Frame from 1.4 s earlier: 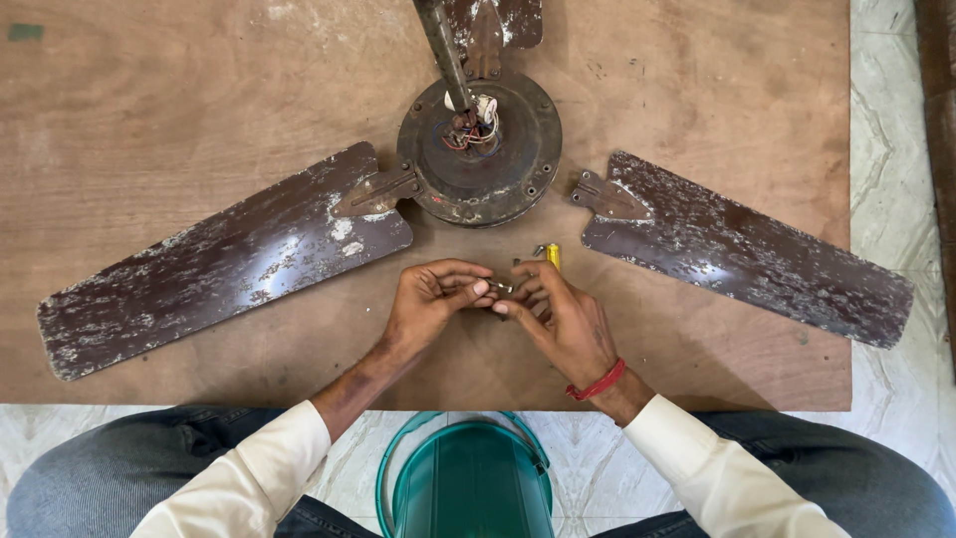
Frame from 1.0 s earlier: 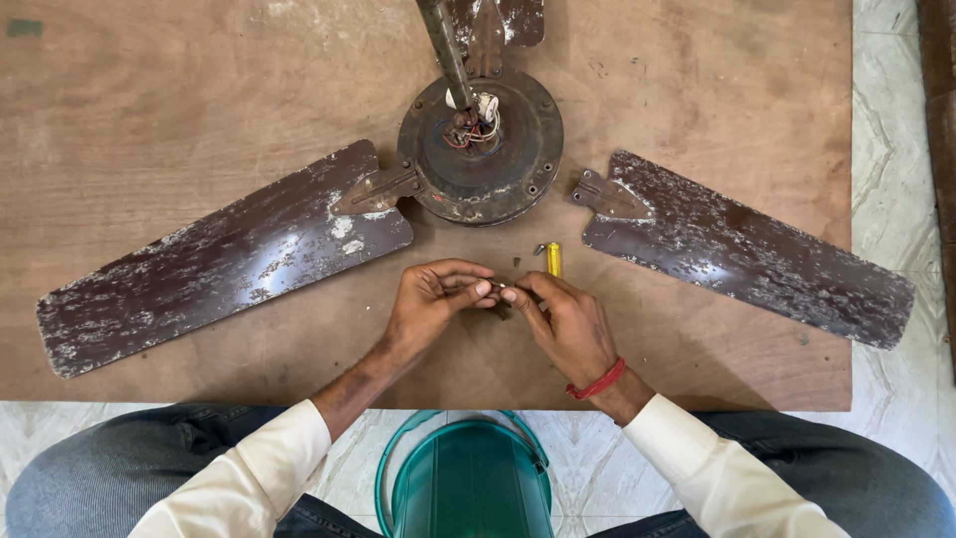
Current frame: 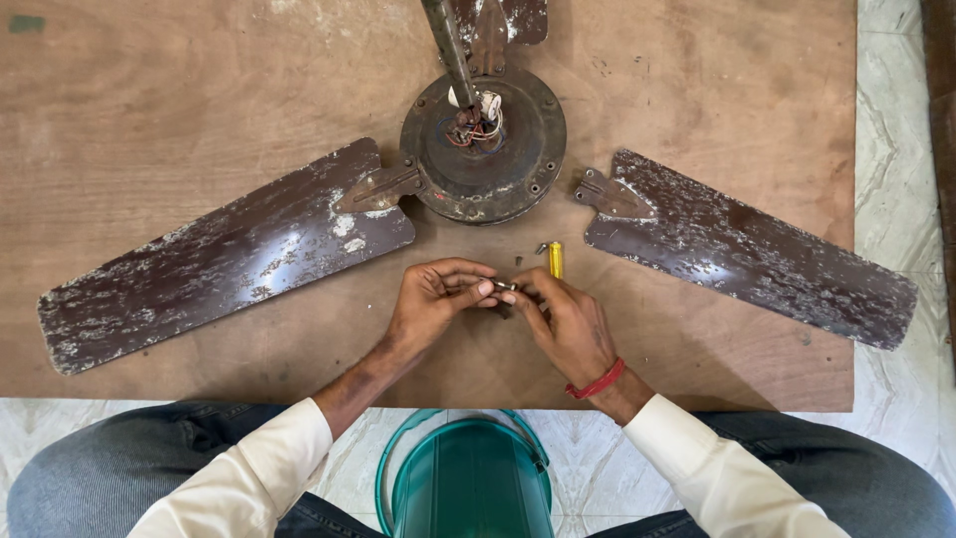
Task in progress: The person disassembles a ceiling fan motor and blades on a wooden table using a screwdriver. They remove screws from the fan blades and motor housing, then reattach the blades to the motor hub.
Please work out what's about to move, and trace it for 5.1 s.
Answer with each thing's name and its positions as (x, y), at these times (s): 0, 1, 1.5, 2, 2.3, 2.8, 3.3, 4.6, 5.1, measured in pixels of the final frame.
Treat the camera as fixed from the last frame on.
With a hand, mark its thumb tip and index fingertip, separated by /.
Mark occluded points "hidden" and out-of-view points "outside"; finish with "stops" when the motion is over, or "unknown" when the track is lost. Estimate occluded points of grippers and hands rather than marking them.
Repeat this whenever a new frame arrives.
ceiling fan motor with downrod and attached blades: (482, 145) (482, 145) (482, 145) (482, 145) (482, 145) (482, 145) (482, 145) (546, 177) (523, 170)
yellow screwdriver: (556, 263) (556, 263) (556, 263) (556, 263) (566, 259) (573, 264) (573, 250) (616, 234) (674, 194)
left hand: (484, 286)/(492, 273) (485, 286)/(493, 273) (480, 285)/(483, 263) (474, 275)/(473, 258) (472, 264)/(472, 249) (432, 218)/(424, 188) outside outside (596, 13)/(558, 75)
right hand: (510, 295)/(517, 283) (509, 300)/(520, 283) (516, 294)/(520, 283) (524, 297)/(525, 280) (543, 302)/(558, 279) (569, 274)/(583, 231) (560, 266)/(584, 198) (589, 240)/(664, 145) (642, 192)/(706, 120)

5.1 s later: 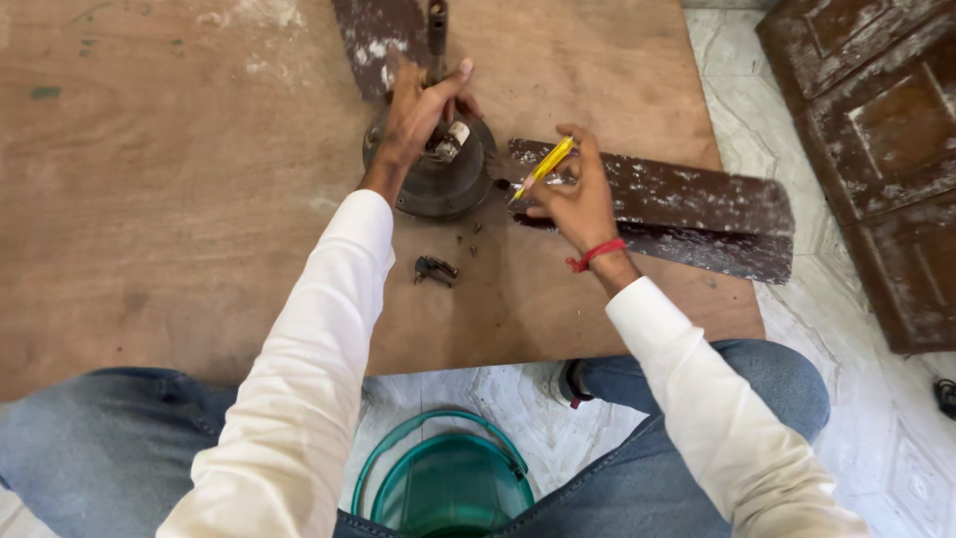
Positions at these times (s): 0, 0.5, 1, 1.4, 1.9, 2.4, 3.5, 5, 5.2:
yellow screwdriver: (544, 169) (526, 149) (509, 159) (507, 159) (504, 162) (501, 165) stops
left hand: (471, 66)/(456, 110) (467, 66)/(437, 118) (461, 76)/(436, 127) (464, 79)/(440, 132) (463, 80)/(442, 131) (463, 83)/(440, 128) (461, 87)/(441, 112) stops
right hand: (533, 183)/(563, 126) (518, 157)/(532, 126) (506, 152)/(517, 141) (503, 157)/(514, 145) (498, 160)/(507, 148) (496, 164)/(505, 152) (502, 161)/(501, 152) (494, 157)/(490, 128) (499, 156)/(489, 135)

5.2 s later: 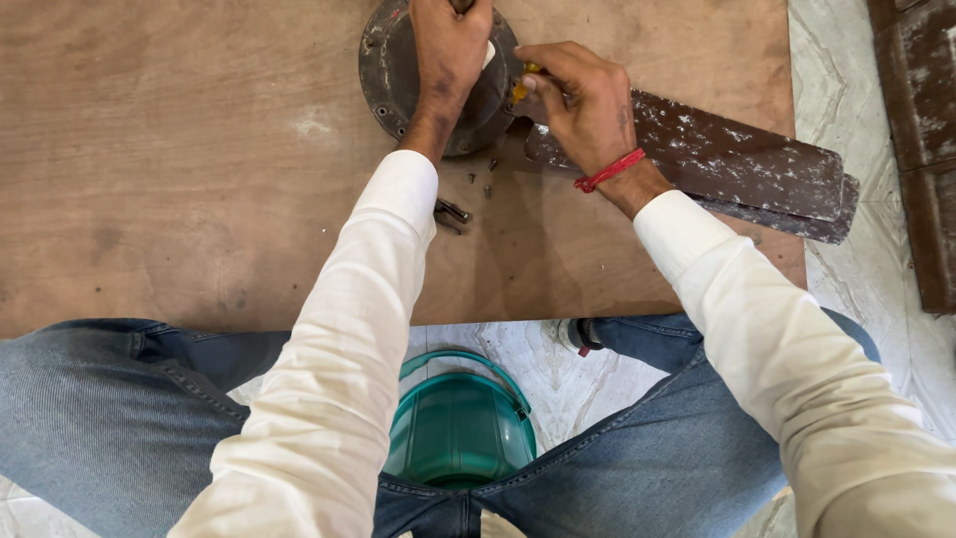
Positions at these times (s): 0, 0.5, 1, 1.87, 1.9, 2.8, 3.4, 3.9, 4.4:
right hand: (528, 77)/(520, 48) (530, 69)/(526, 31) (526, 68)/(523, 39) (527, 63)/(527, 38) (529, 63)/(528, 39) (526, 61)/(528, 38) (532, 56)/(532, 36) stops

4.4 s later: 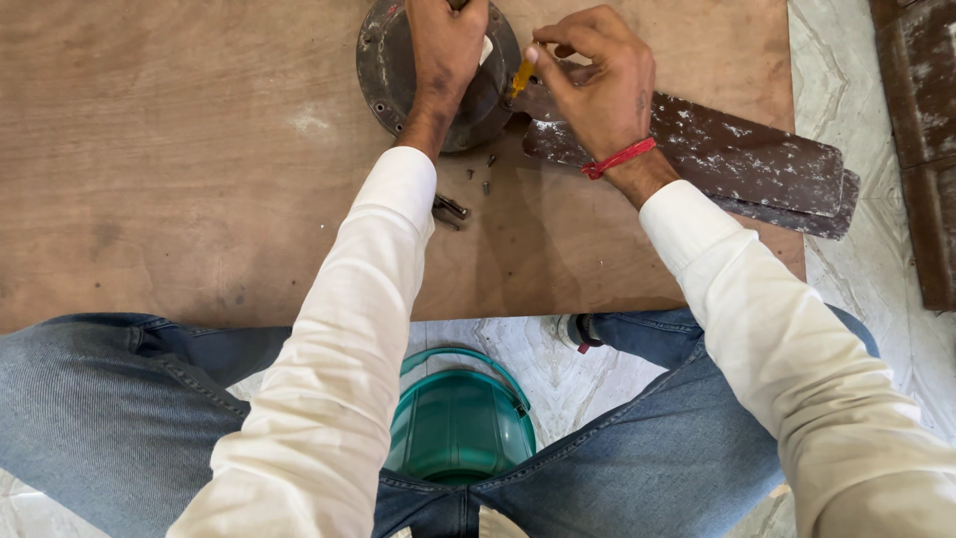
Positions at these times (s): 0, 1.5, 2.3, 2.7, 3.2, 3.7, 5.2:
yellow screwdriver: (523, 75) (525, 77) (536, 63) stops
left hand: outside/(460, 17) outside/(462, 12) outside (481, 279)/(480, 246) (474, 299)/(470, 270) (469, 302)/(463, 277) outside
right hand: (534, 50)/(538, 31) (537, 51)/(534, 33) (542, 52)/(546, 27) (555, 53)/(559, 24) (554, 55)/(557, 26) (550, 57)/(552, 32) (544, 54)/(555, 29)

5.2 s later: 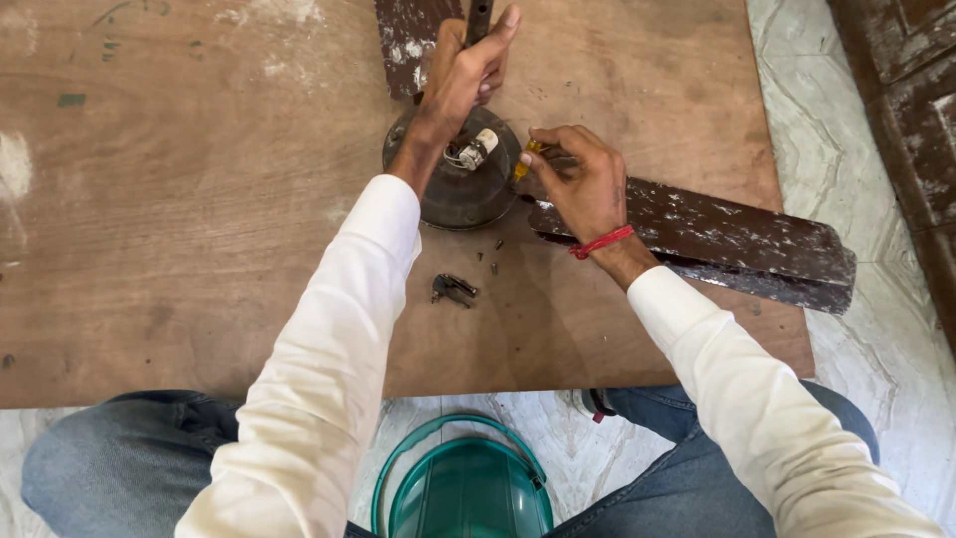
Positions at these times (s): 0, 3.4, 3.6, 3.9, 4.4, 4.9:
yellow screwdriver: (524, 163) (514, 176) (511, 179) (512, 173) (516, 170) (517, 165)
right hand: (526, 155)/(535, 134) (521, 164)/(527, 152) (515, 165)/(523, 151) (518, 162)/(524, 145) (524, 161)/(525, 141) (525, 160)/(523, 136)

